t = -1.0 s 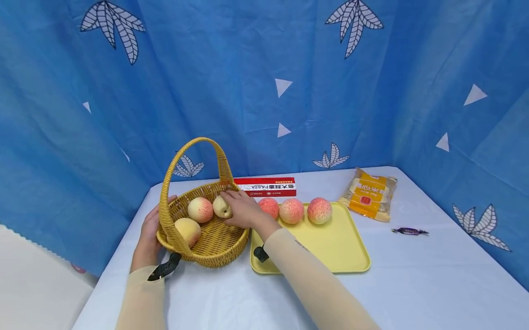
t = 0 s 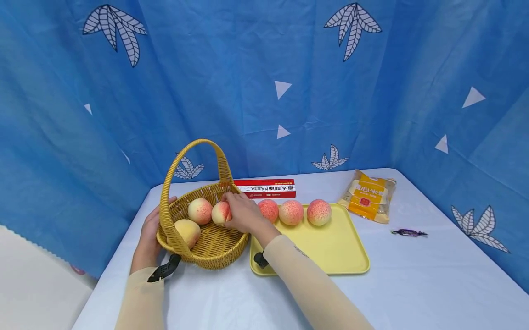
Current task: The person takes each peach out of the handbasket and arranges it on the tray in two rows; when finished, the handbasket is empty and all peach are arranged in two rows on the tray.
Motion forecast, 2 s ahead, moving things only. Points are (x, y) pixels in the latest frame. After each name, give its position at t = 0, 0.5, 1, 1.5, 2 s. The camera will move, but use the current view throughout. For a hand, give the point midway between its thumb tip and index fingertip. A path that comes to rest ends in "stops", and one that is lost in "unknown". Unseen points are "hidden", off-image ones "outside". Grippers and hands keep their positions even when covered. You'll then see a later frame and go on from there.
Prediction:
pale yellow and red peach: (222, 214) (220, 211) (221, 219) (221, 233) (234, 224)
right hand: (220, 213) (218, 210) (219, 219) (221, 233) (235, 223)

